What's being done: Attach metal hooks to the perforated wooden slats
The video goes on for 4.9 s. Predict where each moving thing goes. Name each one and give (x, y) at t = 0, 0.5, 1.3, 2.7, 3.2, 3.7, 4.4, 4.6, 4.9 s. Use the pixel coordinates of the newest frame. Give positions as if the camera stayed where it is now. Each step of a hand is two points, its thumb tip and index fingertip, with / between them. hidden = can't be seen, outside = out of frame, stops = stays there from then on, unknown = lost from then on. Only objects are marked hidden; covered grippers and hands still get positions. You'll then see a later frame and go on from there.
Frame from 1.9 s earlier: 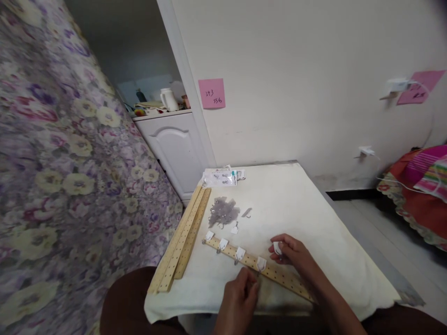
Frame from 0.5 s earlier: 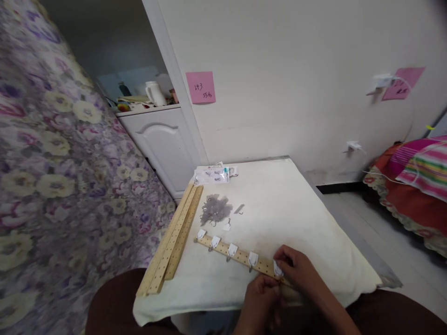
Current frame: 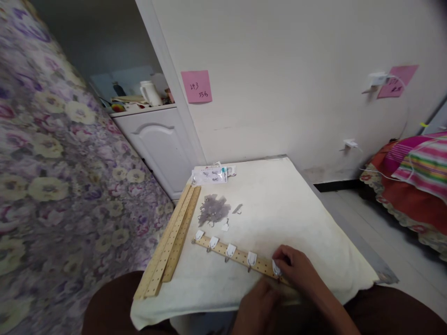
left hand: (279, 306)/(286, 304) (273, 309)/(282, 285) (269, 323)/(282, 286) (269, 312)/(281, 287) (273, 305)/(281, 296) (268, 310)/(280, 301) unknown
right hand: (280, 262)/(276, 264) (280, 261)/(278, 264) (277, 263)/(276, 266) (277, 266)/(276, 265) (276, 264)/(276, 264) (324, 231)/(320, 229) (312, 233)/(308, 233) stops

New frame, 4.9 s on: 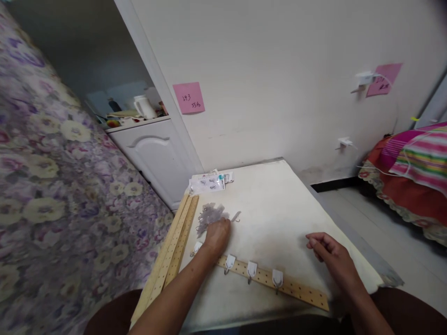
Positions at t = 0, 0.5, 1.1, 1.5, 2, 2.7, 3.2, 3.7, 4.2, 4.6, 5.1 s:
white adhesive metal hook: hidden (274, 249) (285, 248) (292, 262) (311, 282) (312, 285) stops
left hand: (232, 230)/(228, 225) (263, 238)/(266, 243) (275, 247)/(277, 255) (289, 277)/(290, 280) (320, 314)/(317, 320) (313, 302)/(319, 309) outside (312, 327)/(323, 315) (308, 333)/(322, 309) (310, 332)/(323, 311) (309, 332)/(325, 319)
right hand: (311, 238)/(307, 238) (278, 266)/(278, 251) (292, 254)/(286, 244) (295, 261)/(290, 253) (309, 275)/(309, 274) (311, 280)/(310, 279) (311, 280)/(308, 280) (311, 280)/(309, 280) (312, 280)/(310, 282) (311, 281)/(310, 281) (307, 284)/(307, 282)

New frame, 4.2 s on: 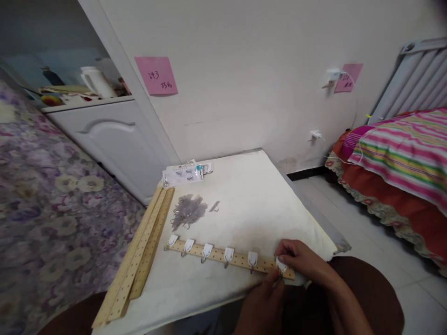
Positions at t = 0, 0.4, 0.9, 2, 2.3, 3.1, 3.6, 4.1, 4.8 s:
left hand: (276, 305)/(289, 283) (278, 304)/(290, 284) (278, 304)/(291, 291) (270, 301)/(285, 295) (271, 302)/(285, 288) (273, 291)/(282, 285) (274, 290)/(281, 288) (273, 289)/(281, 287) (274, 295)/(279, 289)
right hand: (281, 260)/(280, 261) (280, 260)/(279, 261) (277, 263)/(277, 261) (278, 262)/(277, 262) (277, 257)/(276, 256) (277, 254)/(277, 255) (276, 257)/(276, 256) (276, 257)/(276, 256) (279, 252)/(276, 249)

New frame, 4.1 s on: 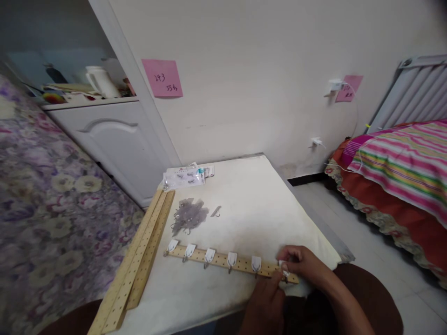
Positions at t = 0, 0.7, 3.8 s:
perforated wooden slat with white hooks: (228, 262) (227, 265) (271, 189)
right hand: (281, 266)/(281, 265) (284, 261)/(280, 257) (272, 190)/(277, 189)

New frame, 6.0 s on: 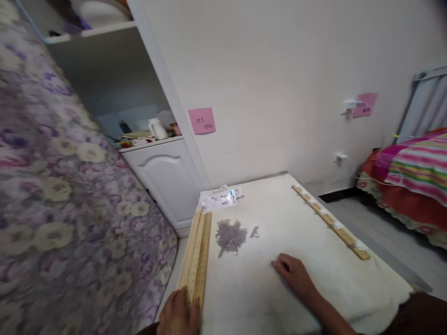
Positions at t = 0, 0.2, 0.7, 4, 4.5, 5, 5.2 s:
bare perforated wooden slat: (203, 260) (204, 266) (202, 273) (260, 260) (254, 260) (288, 278) (289, 281)
left hand: (191, 300)/(185, 290) (190, 300)/(184, 291) outside/(192, 316) unknown
right hand: (275, 261)/(284, 272) (274, 262)/(284, 272) (275, 265)/(285, 276) (269, 267)/(252, 268) (265, 277)/(254, 280) (292, 284)/(280, 274) (297, 286)/(281, 272)

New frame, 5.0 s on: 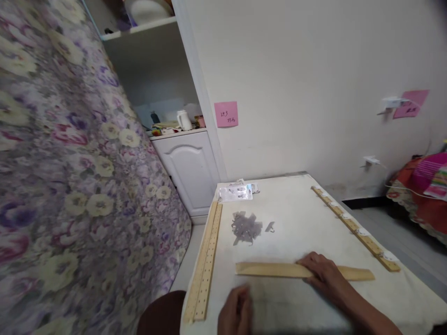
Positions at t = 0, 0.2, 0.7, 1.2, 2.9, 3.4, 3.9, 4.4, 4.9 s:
bare perforated wooden slat: (304, 272) (304, 274) (303, 268) (294, 265) stops
translucent gray adhesive metal hook: (270, 227) (270, 227) (270, 227) (270, 227) (270, 227) (269, 227) (281, 239) (295, 252) (281, 250)
left hand: (244, 295)/(246, 287) (238, 287)/(235, 268) (262, 301)/(260, 272) (234, 284)/(232, 268) (233, 284)/(234, 270) unknown
right hand: (307, 278)/(295, 266) (312, 281)/(297, 266) (285, 295)/(277, 265) (290, 275)/(283, 270) (286, 247)/(285, 250) (274, 229)/(274, 232) (287, 243)/(288, 247) (301, 257)/(302, 261) (286, 253)/(288, 257)

